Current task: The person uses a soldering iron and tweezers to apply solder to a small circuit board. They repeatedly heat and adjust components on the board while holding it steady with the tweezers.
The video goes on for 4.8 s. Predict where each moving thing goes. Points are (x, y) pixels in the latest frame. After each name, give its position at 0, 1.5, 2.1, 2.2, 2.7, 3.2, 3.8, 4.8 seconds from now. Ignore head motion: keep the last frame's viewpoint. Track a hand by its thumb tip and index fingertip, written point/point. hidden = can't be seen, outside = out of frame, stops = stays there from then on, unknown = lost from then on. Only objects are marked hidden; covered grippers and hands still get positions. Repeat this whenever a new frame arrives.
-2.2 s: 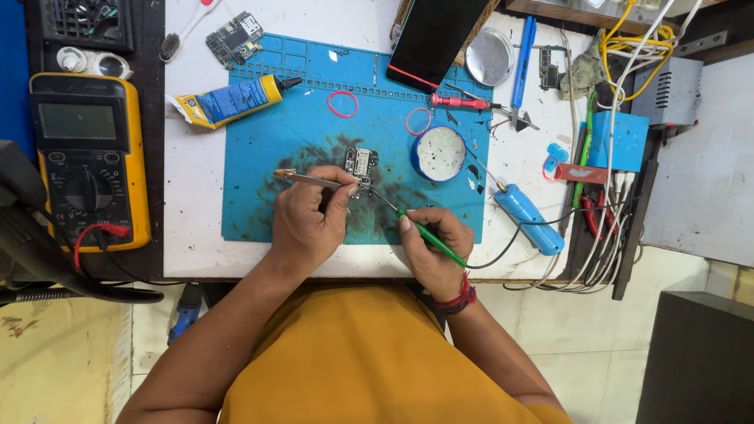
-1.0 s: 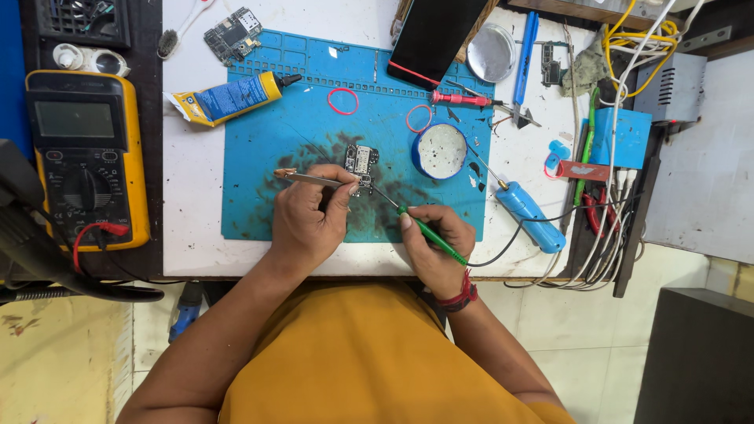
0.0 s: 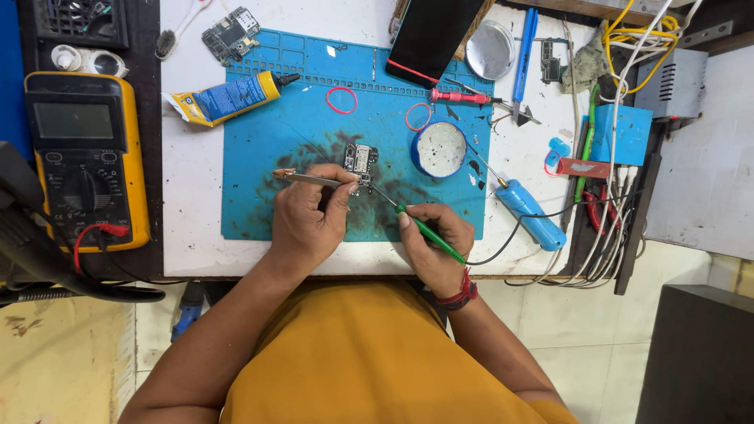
metal tweezers: (317, 180) (268, 181) (301, 181) (303, 180) (315, 187) stops
green soldering iron: (424, 228) (399, 175) (443, 227) (443, 235) (427, 229) stops
left hand: (354, 182)/(347, 177) (300, 174)/(290, 165) (344, 177)/(340, 172) (346, 177)/(341, 171) (353, 181)/(345, 174) stops
right hand: (405, 215)/(411, 210) (360, 192)/(389, 147) (427, 214)/(430, 194) (428, 221)/(427, 211) (406, 216)/(416, 210) stops

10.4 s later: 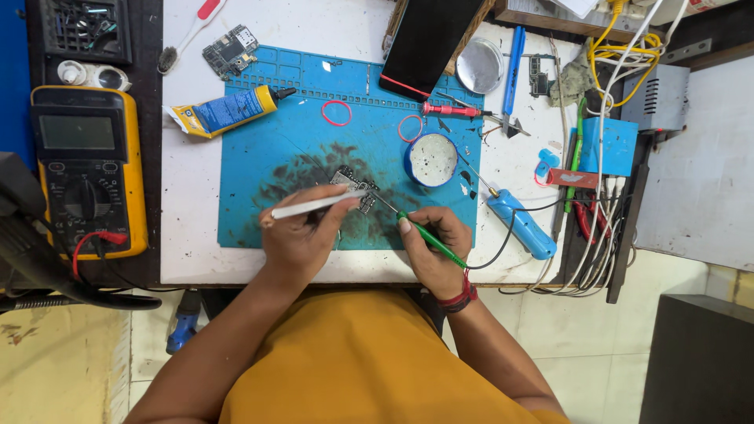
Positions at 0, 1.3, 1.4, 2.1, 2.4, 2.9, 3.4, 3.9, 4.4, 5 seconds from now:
metal tweezers: (313, 205) (312, 194) (310, 193) (310, 194) (310, 194) (310, 194) (311, 194) (311, 194) (311, 193) (300, 196)
left hand: (353, 202)/(344, 187) (350, 188)/(343, 179) (347, 186)/(342, 178) (347, 188)/(344, 183) (347, 188)/(345, 183) (348, 189)/(346, 184) (348, 189)/(346, 184) (348, 188)/(345, 183) (348, 187)/(345, 182) (335, 200)/(336, 191)

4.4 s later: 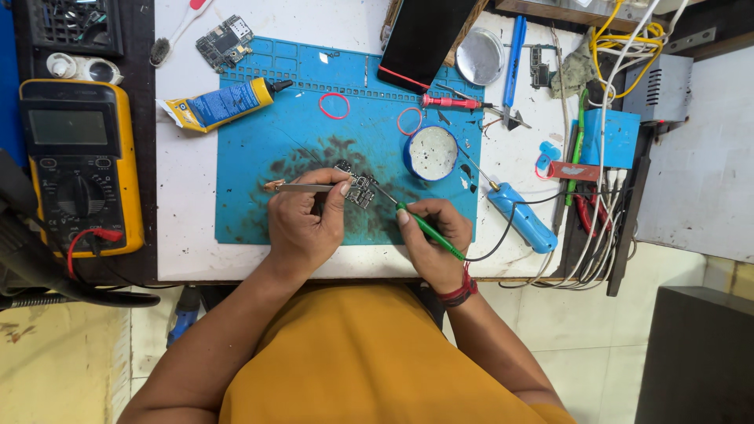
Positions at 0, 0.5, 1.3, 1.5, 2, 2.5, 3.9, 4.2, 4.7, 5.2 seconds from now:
metal tweezers: (309, 187) (298, 190) (275, 207) (281, 185) (321, 205) (363, 187) (380, 159) (314, 184) (314, 197) (315, 196)
green soldering iron: (423, 225) (429, 225) (431, 223) (431, 221) (446, 225) (463, 166) (460, 165) (462, 203) (432, 232) (421, 228)
left hand: (346, 182)/(344, 177) (333, 194)/(334, 186) (312, 215)/(306, 194) (327, 196)/(320, 178) (356, 197)/(349, 176) (391, 179)/(390, 163) (406, 153)/(407, 142) (352, 175)/(350, 168) (348, 190)/(342, 185) (345, 191)/(340, 185)
right hand: (404, 216)/(411, 210) (411, 215)/(417, 206) (415, 212)/(420, 204) (414, 212)/(419, 202) (429, 213)/(425, 194) (411, 176)/(463, 133) (407, 186)/(459, 137) (441, 201)/(464, 160) (419, 223)/(421, 212) (402, 218)/(408, 212)

